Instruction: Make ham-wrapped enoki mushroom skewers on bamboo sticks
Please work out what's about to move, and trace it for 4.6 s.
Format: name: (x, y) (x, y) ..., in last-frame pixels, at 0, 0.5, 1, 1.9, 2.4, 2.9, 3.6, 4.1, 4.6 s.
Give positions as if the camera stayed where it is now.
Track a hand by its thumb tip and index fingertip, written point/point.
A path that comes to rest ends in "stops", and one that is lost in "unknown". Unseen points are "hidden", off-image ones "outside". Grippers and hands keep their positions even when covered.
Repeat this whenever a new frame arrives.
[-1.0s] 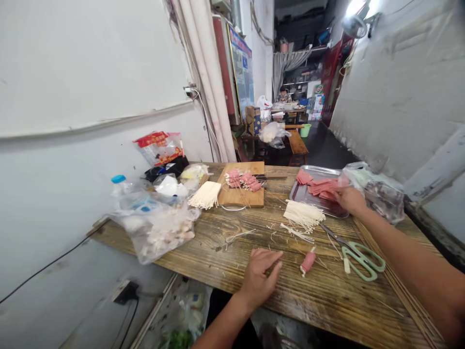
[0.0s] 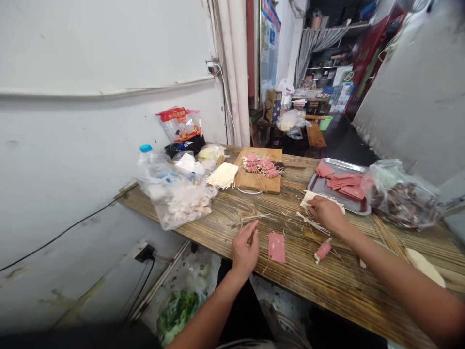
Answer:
small bunch of enoki mushrooms: (307, 202) (306, 201) (308, 201) (339, 195) (358, 206) (335, 204) (319, 210) (313, 223) (284, 226)
left hand: (255, 231)/(259, 223) (257, 232)/(264, 223) (303, 217)/(308, 211) (306, 215)/(305, 214) (341, 202)/(340, 183) (324, 210)/(321, 218) (319, 219)/(316, 228) (311, 213)/(314, 210) (279, 231)/(289, 228)
right hand: (308, 207)/(308, 211) (305, 206)/(306, 209) (312, 204)/(310, 206) (343, 186)/(339, 188) (376, 189)/(367, 189) (348, 207)/(341, 197) (320, 218)/(327, 224) (314, 218)/(315, 228) (284, 229)/(284, 231)

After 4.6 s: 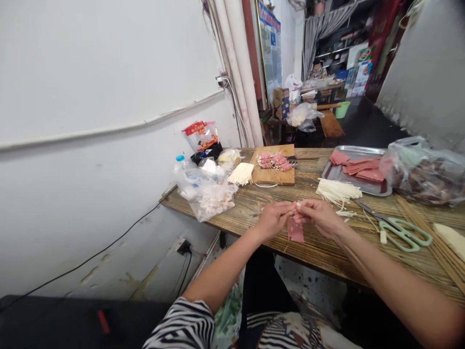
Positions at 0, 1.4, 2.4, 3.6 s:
small bunch of enoki mushrooms: (297, 207) (295, 231) (295, 229) hidden
left hand: (294, 212)/(303, 209) (292, 236)/(299, 235) (297, 237)/(297, 235) (296, 236)/(297, 229)
right hand: (296, 207)/(298, 211) (300, 238)/(295, 239) (298, 230)/(298, 236) (288, 228)/(295, 235)

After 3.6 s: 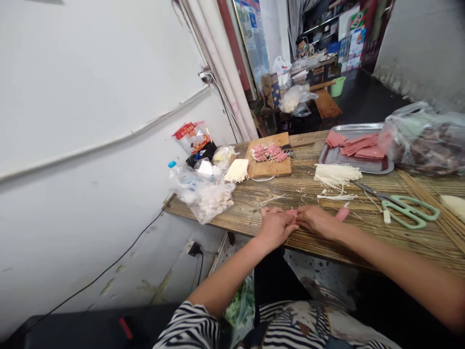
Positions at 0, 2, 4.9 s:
left hand: (297, 226)/(297, 219) (286, 227)/(289, 223) (291, 224)/(291, 221)

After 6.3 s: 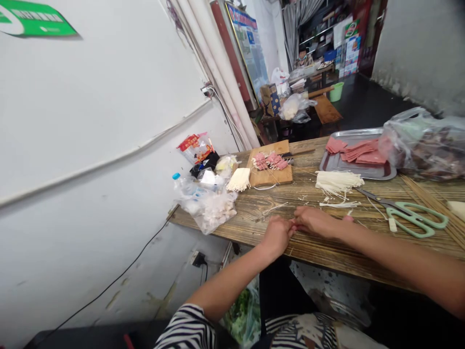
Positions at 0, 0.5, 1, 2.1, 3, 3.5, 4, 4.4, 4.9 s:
ham-wrapped enoki roll: (348, 219) (348, 219) (348, 219) hidden hidden (345, 225) (340, 227) (331, 233) (329, 233)
bamboo skewer: hidden hidden hidden hidden hidden hidden (364, 236) (351, 241) (347, 240)
pink ham slice: (294, 225) (291, 222) (291, 222) (291, 220) (294, 220) (299, 217) (305, 215) stops
left hand: (295, 228)/(294, 231) (299, 226)/(293, 228) (294, 226)/(292, 224) (296, 222)/(294, 226) (294, 222)/(295, 221) (299, 221)/(305, 218) (308, 218)/(309, 217) (311, 216)/(310, 220) (311, 216)/(309, 221)
right hand: (292, 229)/(302, 235) (294, 227)/(298, 228) (288, 225)/(299, 229) (292, 226)/(296, 224) (295, 219)/(299, 222) (348, 223)/(341, 224) (384, 248)/(372, 245) (370, 255)/(362, 255) (365, 254)/(358, 257)

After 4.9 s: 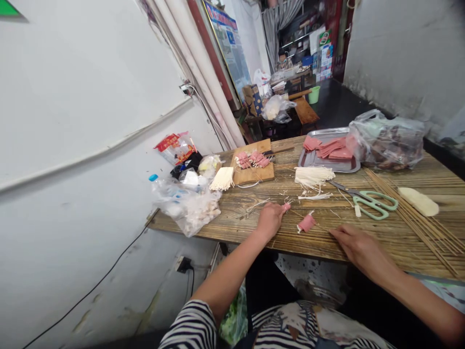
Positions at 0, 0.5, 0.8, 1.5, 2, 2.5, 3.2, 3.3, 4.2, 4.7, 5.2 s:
ham-wrapped enoki roll: (307, 223) (307, 223) (306, 223) (302, 221) (297, 219) (289, 212) (292, 213) (298, 214) (329, 215) stops
bamboo skewer: (322, 228) (322, 228) (321, 227) (317, 226) (311, 223) (302, 217) (303, 215) (309, 217) (346, 214) stops
pink ham slice: (286, 207) (286, 208) (286, 208) (286, 207) (286, 207) (285, 207) (287, 208) (292, 210) (320, 211) stops
pink ham slice: hidden hidden hidden hidden hidden hidden hidden hidden (335, 149) (330, 149) (292, 180)
left hand: (291, 208)/(290, 214) (290, 208)/(290, 213) (291, 208)/(290, 213) (290, 208)/(290, 213) (289, 207)/(291, 212) (286, 207)/(289, 213) (287, 208)/(292, 207) (293, 209)/(298, 208) (279, 212)/(281, 207) (276, 212)/(281, 207) (257, 211)/(260, 205)
right hand: (336, 238)/(331, 241) (336, 237)/(330, 239) (333, 236)/(329, 241) (330, 235)/(326, 240) (323, 231)/(319, 237) (312, 223)/(310, 230) (312, 220)/(308, 224) (319, 221)/(313, 223) (337, 160)/(340, 162) (338, 148)/(340, 152) (298, 168)/(302, 173)

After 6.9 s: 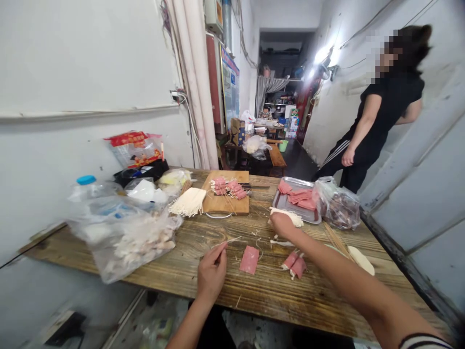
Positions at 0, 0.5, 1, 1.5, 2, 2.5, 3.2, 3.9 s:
small bunch of enoki mushrooms: (273, 216) (274, 218) (274, 217) (273, 220) (290, 215) (304, 214) (291, 224) (286, 233)
left hand: (225, 250)/(229, 243) (225, 250)/(231, 243) (227, 251)/(235, 243) (272, 227)/(275, 223) (274, 226)/(276, 229) (301, 219)/(301, 207) (291, 228)/(291, 236) (290, 235)/(287, 238)
right hand: (273, 222)/(274, 224) (275, 220)/(276, 224) (275, 220)/(276, 226) (277, 223)/(274, 226) (288, 209)/(288, 214) (305, 207)/(301, 211) (298, 231)/(291, 220) (288, 233)/(293, 241)

